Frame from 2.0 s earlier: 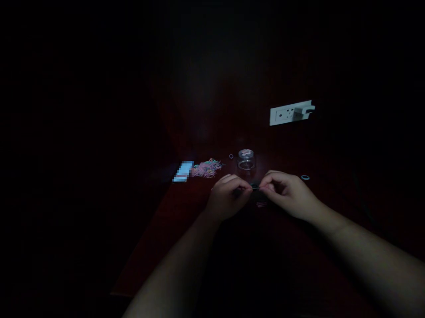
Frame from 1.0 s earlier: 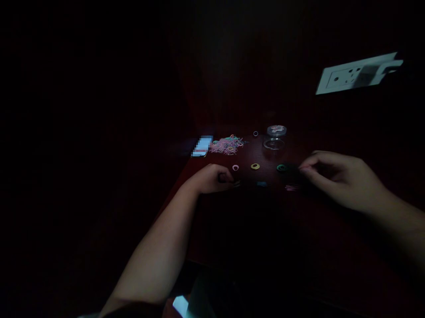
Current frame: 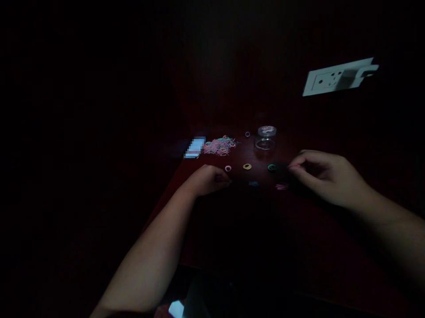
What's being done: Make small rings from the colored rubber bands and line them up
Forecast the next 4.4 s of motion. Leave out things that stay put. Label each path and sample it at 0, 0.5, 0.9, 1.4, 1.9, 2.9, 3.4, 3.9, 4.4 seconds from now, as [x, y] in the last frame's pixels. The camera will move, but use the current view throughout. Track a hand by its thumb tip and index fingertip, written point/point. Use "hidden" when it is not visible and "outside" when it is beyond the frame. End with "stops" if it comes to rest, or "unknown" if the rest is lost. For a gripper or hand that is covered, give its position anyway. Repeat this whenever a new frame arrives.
small yellowish rubber band: hidden hidden hidden hidden [221, 153] [278, 171] [279, 175] stops
left hand: [228, 185]/[230, 184] [228, 185]/[228, 185] [215, 161]/[217, 159] [223, 154]/[223, 155] [222, 151]/[221, 154] [274, 171]/[267, 170] [279, 179]/[274, 171] [274, 178]/[277, 178] [274, 179]/[276, 180]

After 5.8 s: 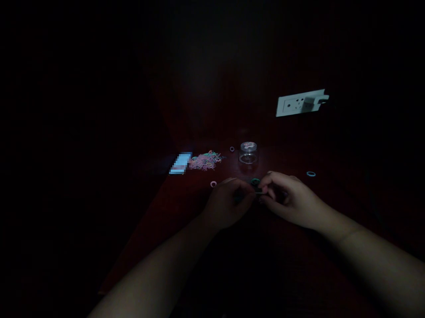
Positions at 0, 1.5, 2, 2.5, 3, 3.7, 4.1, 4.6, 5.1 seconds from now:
small yellowish rubber band: [258, 193] [258, 195] [255, 194] [256, 196] [259, 197] [215, 193] [215, 198] stops
left hand: [252, 194]/[251, 196] [252, 195]/[252, 196] [251, 195]/[251, 197] [251, 195]/[251, 196] [253, 200]/[253, 201] [208, 197]/[209, 197] [207, 204]/[210, 202] [214, 202]/[214, 201] [214, 204]/[215, 202]
right hand: [264, 198]/[263, 195] [265, 195]/[265, 199] [270, 194]/[272, 198] [263, 200]/[265, 200] [267, 197]/[267, 201] [269, 189]/[272, 191] stops

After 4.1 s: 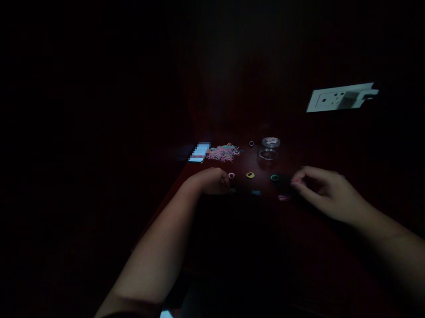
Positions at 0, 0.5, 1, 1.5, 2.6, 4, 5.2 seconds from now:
small purple rubber band: hidden hidden hidden hidden [218, 162] [263, 177] [276, 188]
left hand: [225, 192]/[228, 191] [232, 191]/[231, 191] [231, 193]/[232, 192] [219, 166]/[221, 167] [219, 163]/[223, 160] [259, 176]/[258, 176] [269, 188]/[272, 187]
right hand: [293, 184]/[296, 188] [293, 184]/[295, 188] [291, 185]/[294, 188] [292, 184]/[295, 188] [292, 185]/[295, 189] [283, 188]/[281, 189] [283, 192]/[283, 196]

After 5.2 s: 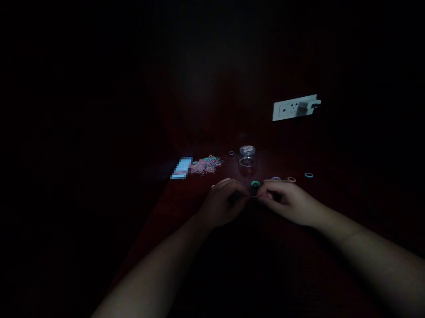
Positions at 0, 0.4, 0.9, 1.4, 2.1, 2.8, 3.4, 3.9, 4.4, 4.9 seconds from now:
left hand: [247, 198]/[248, 196] [246, 202]/[250, 195] [255, 206]/[253, 200] [256, 206]/[253, 202] [252, 203]/[252, 202] stops
right hand: [259, 199]/[261, 203] [261, 200]/[262, 204] [260, 202]/[262, 206] [261, 203]/[263, 206] [262, 203]/[265, 206] [263, 204]/[264, 204] [259, 199]/[260, 204] [263, 199]/[264, 203] [260, 205]/[263, 204] [259, 208]/[263, 209]

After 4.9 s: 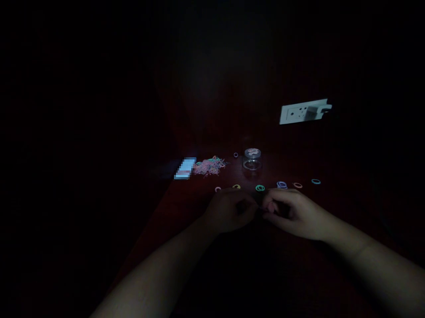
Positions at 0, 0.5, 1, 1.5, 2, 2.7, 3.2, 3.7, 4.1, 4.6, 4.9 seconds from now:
small purple rubber band: [260, 209] [268, 203] [295, 200] [295, 201] [294, 202] [295, 202] [298, 205] stops
left hand: [254, 208]/[255, 209] [254, 207]/[253, 209] [247, 203]/[248, 206] [247, 203]/[248, 206] [247, 203]/[248, 206] [246, 202]/[246, 204] [219, 180]/[218, 181] [207, 182]/[210, 176] [208, 181]/[209, 170] [207, 181]/[206, 171] [207, 180]/[204, 169]
right hand: [265, 214]/[269, 215] [274, 201]/[275, 205] [301, 201]/[298, 203] [302, 201]/[299, 203] [301, 201]/[295, 197] [299, 204]/[296, 205] [293, 182]/[298, 191] unknown

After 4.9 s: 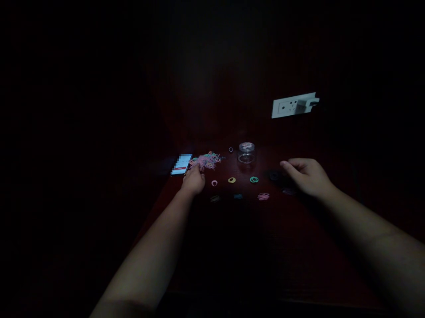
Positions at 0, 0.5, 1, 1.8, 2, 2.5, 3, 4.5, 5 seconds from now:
small lilac rubber band: hidden [197, 172] [200, 171] [242, 180] [248, 184] [251, 189] [252, 189] [253, 191] [282, 174]
left hand: [203, 174]/[200, 164] [199, 175]/[196, 171] [201, 172]/[201, 170] [239, 182]/[238, 180] [245, 187]/[244, 185] [247, 191]/[248, 189] [247, 191]/[248, 190] [247, 193]/[247, 194] [236, 187]/[235, 189]
right hand: [280, 163]/[288, 178] [279, 164]/[287, 178] [280, 164]/[288, 177] [254, 191]/[246, 176] [255, 187]/[250, 186] [256, 190]/[252, 192] [257, 191]/[257, 194] [259, 190]/[261, 195] [285, 176]/[286, 178]

